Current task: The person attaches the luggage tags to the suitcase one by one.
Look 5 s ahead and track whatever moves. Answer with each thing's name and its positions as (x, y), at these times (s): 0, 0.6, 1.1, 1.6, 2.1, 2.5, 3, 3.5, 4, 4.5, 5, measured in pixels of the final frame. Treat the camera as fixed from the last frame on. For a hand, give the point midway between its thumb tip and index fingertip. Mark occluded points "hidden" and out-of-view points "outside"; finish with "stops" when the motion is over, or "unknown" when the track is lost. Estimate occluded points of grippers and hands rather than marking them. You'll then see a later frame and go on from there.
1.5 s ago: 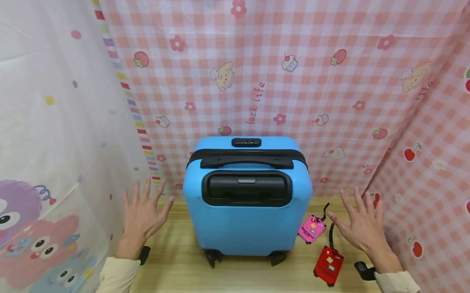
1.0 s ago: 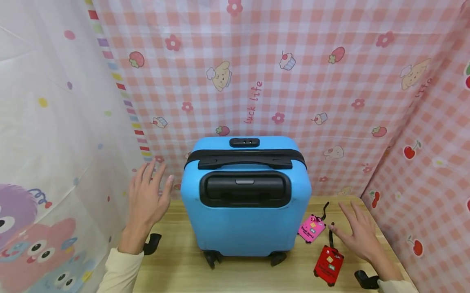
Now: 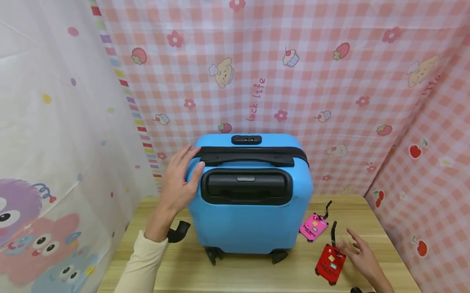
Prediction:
red luggage tag: (330, 264) (330, 264) (330, 264) (329, 264) (329, 263) (329, 263) (332, 264) (331, 263) (331, 255) (333, 240) (336, 222)
right hand: (336, 231) (333, 236) (328, 239) (327, 243) (326, 245) (328, 246) (332, 246) (329, 242) (332, 233) (333, 217) (339, 198)

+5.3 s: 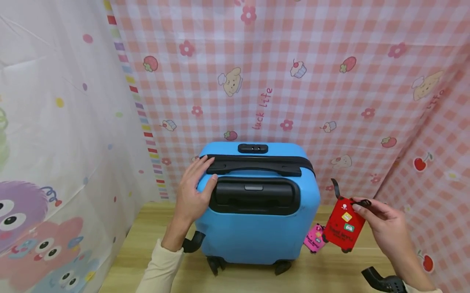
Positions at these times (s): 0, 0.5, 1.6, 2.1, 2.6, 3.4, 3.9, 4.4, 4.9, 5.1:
red luggage tag: (344, 224) (334, 208) (275, 212) (277, 216) (276, 215) (266, 207) (261, 201) stops
left hand: (215, 165) (216, 165) (216, 165) (218, 165) (227, 163) (233, 162) (239, 163) stops
right hand: (347, 199) (339, 184) (271, 181) (271, 184) (270, 184) (262, 178) (255, 173) stops

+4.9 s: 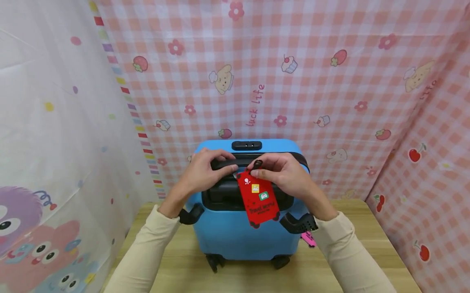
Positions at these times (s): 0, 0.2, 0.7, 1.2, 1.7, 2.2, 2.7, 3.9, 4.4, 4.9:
red luggage tag: (258, 198) (258, 197) (257, 198) (254, 198) (249, 200) (238, 205) (240, 195) (240, 192) (241, 193) (234, 195)
left hand: (235, 163) (234, 162) (235, 161) (237, 163) (233, 155) (232, 155) (230, 150) (230, 152) stops
right hand: (249, 169) (249, 169) (248, 169) (248, 170) (241, 173) (231, 177) (234, 171) (235, 167) stops

